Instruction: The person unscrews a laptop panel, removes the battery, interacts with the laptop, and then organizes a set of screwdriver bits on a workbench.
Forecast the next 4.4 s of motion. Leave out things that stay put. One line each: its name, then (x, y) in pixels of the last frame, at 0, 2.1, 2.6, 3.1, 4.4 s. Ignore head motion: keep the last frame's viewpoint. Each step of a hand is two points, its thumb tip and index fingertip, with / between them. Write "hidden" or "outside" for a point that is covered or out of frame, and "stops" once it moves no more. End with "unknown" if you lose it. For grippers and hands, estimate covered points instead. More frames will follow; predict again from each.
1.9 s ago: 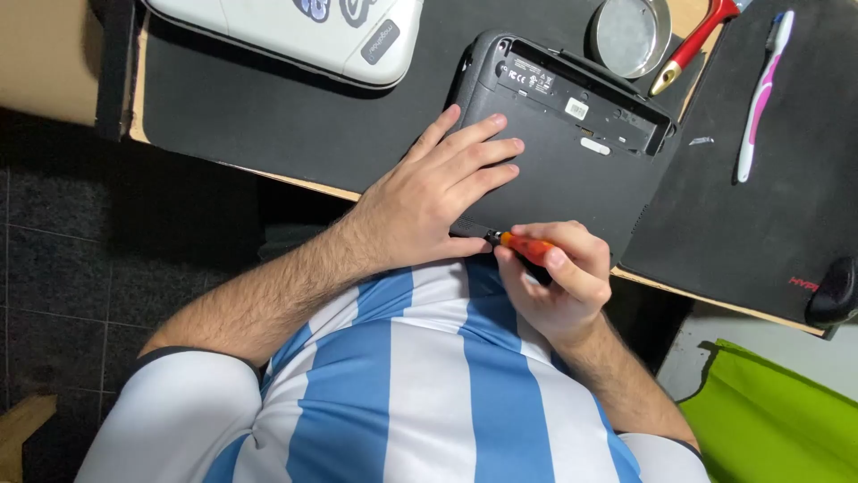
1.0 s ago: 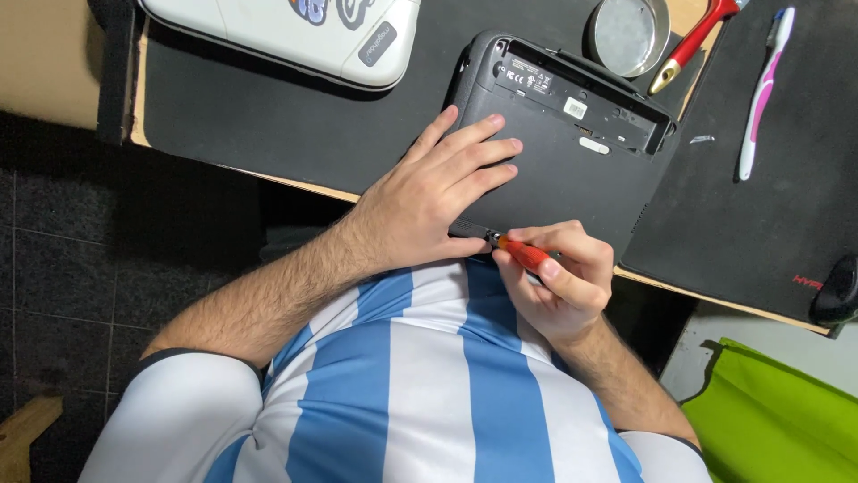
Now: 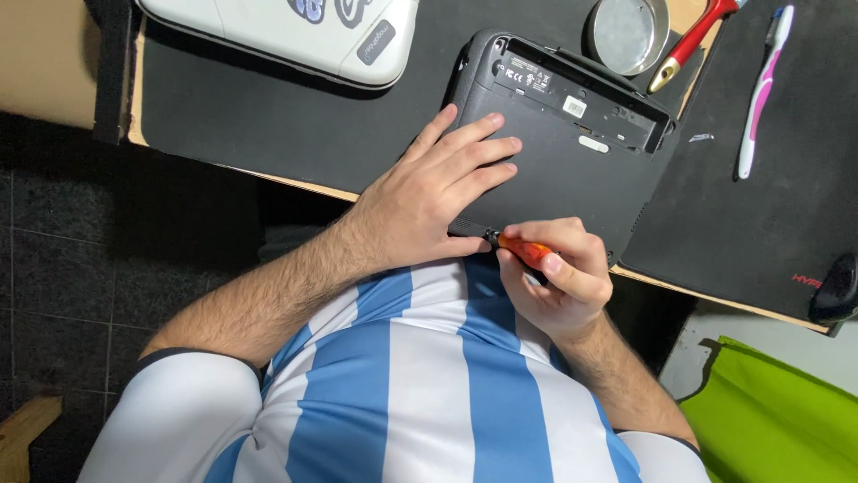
orange screwdriver: (523, 248) hidden hidden (714, 137) (714, 137)
black laptop battery: hidden outside outside (528, 165) (534, 136)
left hand: (489, 240)/(512, 170) outside outside (505, 110)/(542, 97) (480, 99)/(477, 61)
right hand: (507, 245)/(548, 261) outside outside (647, 130)/(646, 114) (646, 150)/(667, 147)

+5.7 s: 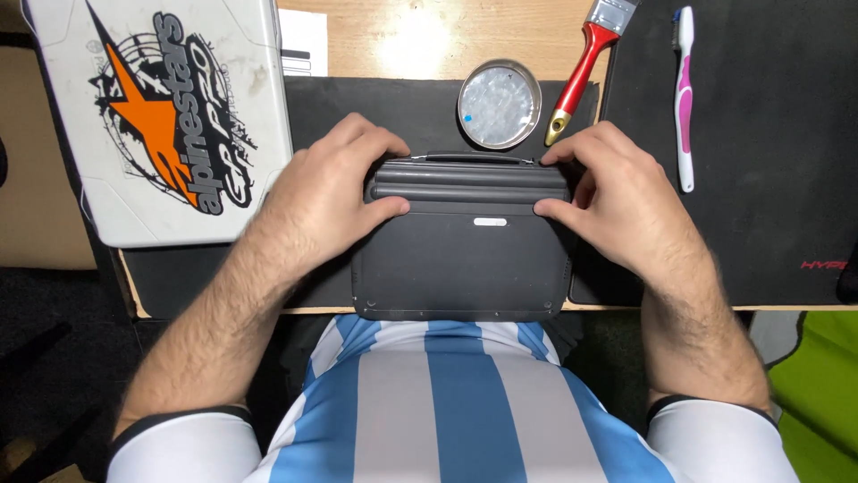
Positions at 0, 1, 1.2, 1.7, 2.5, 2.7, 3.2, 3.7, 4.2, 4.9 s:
dark gray netbook: (463, 239) (463, 239) (463, 239) (463, 239) (463, 239) (457, 235) (464, 232) (403, 207) (505, 143) (542, 139)
orange screwdriver: (626, 179) (626, 179) (626, 179) (626, 179) (627, 205) (632, 204) (676, 187) stops
black laptop battery: (469, 185) (465, 181) (465, 181) (465, 181) (482, 179) (478, 173) (453, 147) hidden hidden hidden
round metal tin: (499, 105) (479, 101) (520, 84) (756, 89) stops
red-handled paintbrush: (594, 47) (594, 47) (594, 47) (594, 47) (653, 36) (682, 35) stops
pink and white toothbrush: (684, 101) (684, 101) (684, 101) (684, 101) (676, 51) (717, 53) (707, 98) stops
left hand: (399, 208)/(401, 152) (439, 203)/(430, 175) (436, 205)/(426, 179) (460, 200)/(446, 147) (508, 194)/(441, 156) (503, 182)/(426, 154) (463, 88)/(423, 122) (271, 80)/(389, 77) (422, 144)/(373, 76) (425, 227)/(470, 133)
right hand: (550, 207)/(548, 160) (453, 136)/(489, 79) (502, 116)/(535, 43) (706, 124)/(805, 62) (615, 110)/(614, 109) (647, 111)/(640, 108) (585, 188)/(526, 165) (532, 172)/(524, 135) (598, 136)/(651, 87) (605, 242)/(672, 163)

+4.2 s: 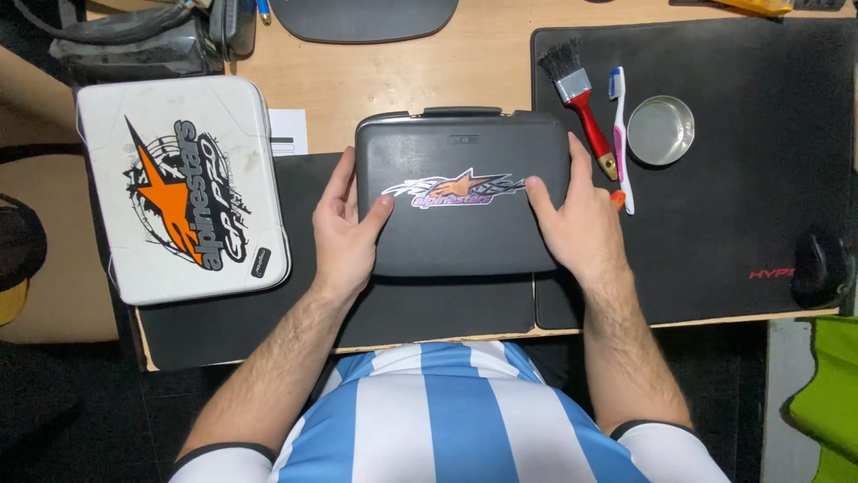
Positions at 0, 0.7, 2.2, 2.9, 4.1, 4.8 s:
dark gray netbook: (460, 193) (491, 187) (491, 178) (490, 173) (496, 169) (496, 169)
white netbook with orange star sticker: (182, 190) (182, 190) (182, 190) (182, 190) (214, 198) (271, 229)
left hand: (391, 200)/(349, 151) (401, 270)/(427, 187) (440, 215)/(395, 143) (476, 211)/(424, 122) (182, 185)/(122, 179) (270, 186)/(237, 155)
right hand: (532, 181)/(571, 140) (563, 270)/(601, 196) (513, 219)/(563, 149) (480, 218)/(530, 127) (248, 244)/(274, 198) (342, 314)/(326, 298)

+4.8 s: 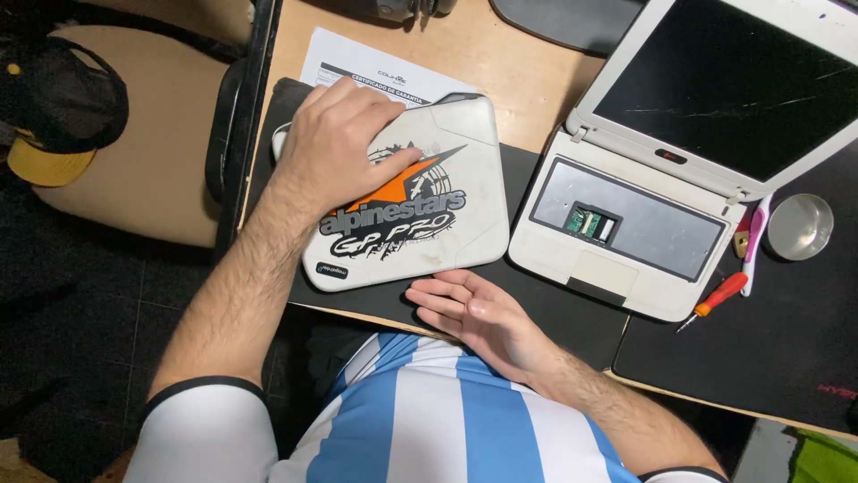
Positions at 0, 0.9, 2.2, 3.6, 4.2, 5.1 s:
white netbook with orange star sticker: (395, 192) (394, 189) (401, 170) (391, 158) stops
left hand: (420, 152)/(399, 109) (353, 278)/(356, 163) (229, 4)/(214, 49) (569, 152)/(545, 171) (571, 123)/(594, 91) (540, 264)/(543, 272)
right hand: (466, 305)/(431, 280) (497, 282)/(499, 263) (481, 282)/(483, 276) (783, 244)/(763, 237) (762, 189)/(790, 162) (773, 50)/(829, 11)

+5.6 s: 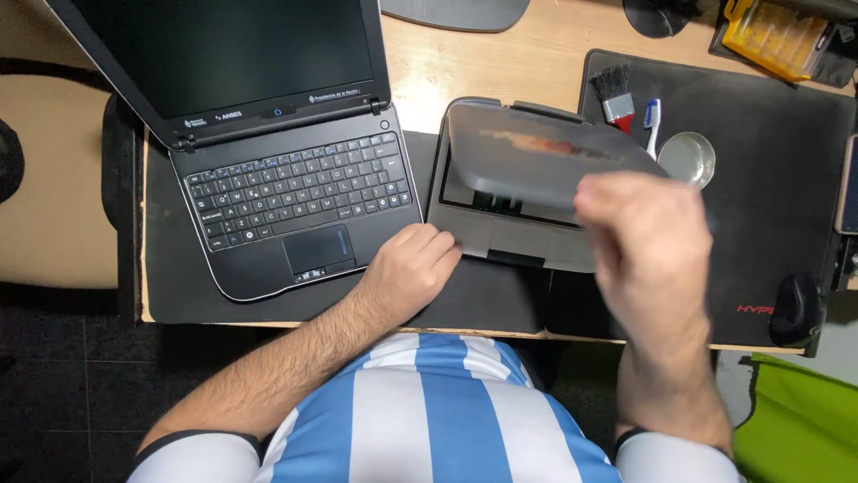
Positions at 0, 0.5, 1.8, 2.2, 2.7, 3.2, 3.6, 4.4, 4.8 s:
dark gray netbook: (543, 181) (519, 186) stops
left hand: (445, 239)/(443, 264) (378, 279)/(351, 287) (313, 241)/(264, 202) (313, 240)/(270, 218) (320, 236)/(261, 208) (310, 235)/(256, 210) (304, 237)/(257, 214) (295, 227)/(260, 200) (312, 232)/(271, 191)
right hand: (589, 198)/(580, 202) (490, 265)/(489, 258) (316, 269)/(320, 214) (310, 269)/(318, 202) (314, 270)/(314, 200) (312, 268)/(330, 217) (311, 273)/(323, 206) (294, 282)/(295, 207) (312, 276)/(314, 209)

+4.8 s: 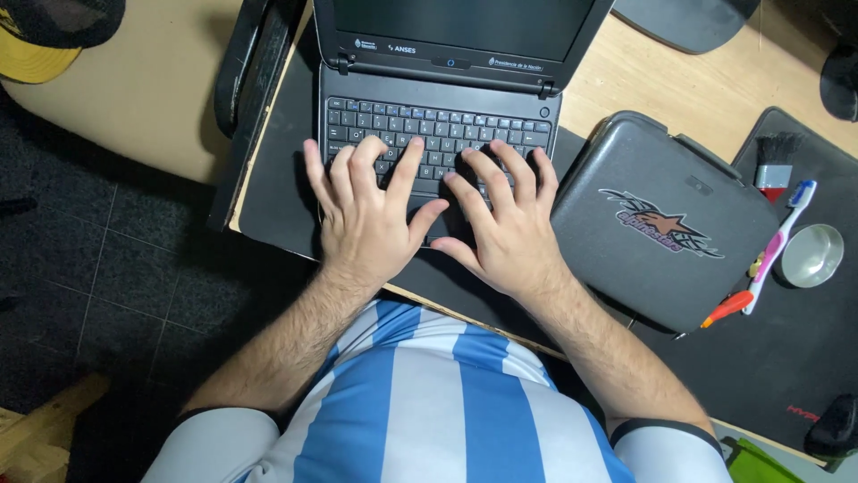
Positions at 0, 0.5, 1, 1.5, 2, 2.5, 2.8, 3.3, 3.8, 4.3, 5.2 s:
white netbook with orange star sticker: (440, 114) (440, 114) (440, 114) (440, 114) (440, 114) (440, 114) (440, 114) (440, 114) (443, 116) (444, 135) (436, 160)
left hand: (446, 200)/(413, 141) (439, 199)/(401, 148) (442, 203)/(405, 148) (451, 205)/(405, 141) (451, 205)/(404, 140) (439, 207)/(398, 168) (440, 209)/(400, 155) (402, 189)/(398, 174) outside (251, 128)/(322, 109) (339, 202)/(327, 141)
right hand: (429, 243)/(449, 175) (430, 245)/(452, 161) (436, 233)/(460, 182) (431, 237)/(455, 183) (432, 238)/(462, 166) (423, 243)/(446, 163) (425, 259)/(445, 169) (445, 240)/(489, 143) (625, 39)/outside (653, 202)/(585, 132) (537, 257)/(539, 226)

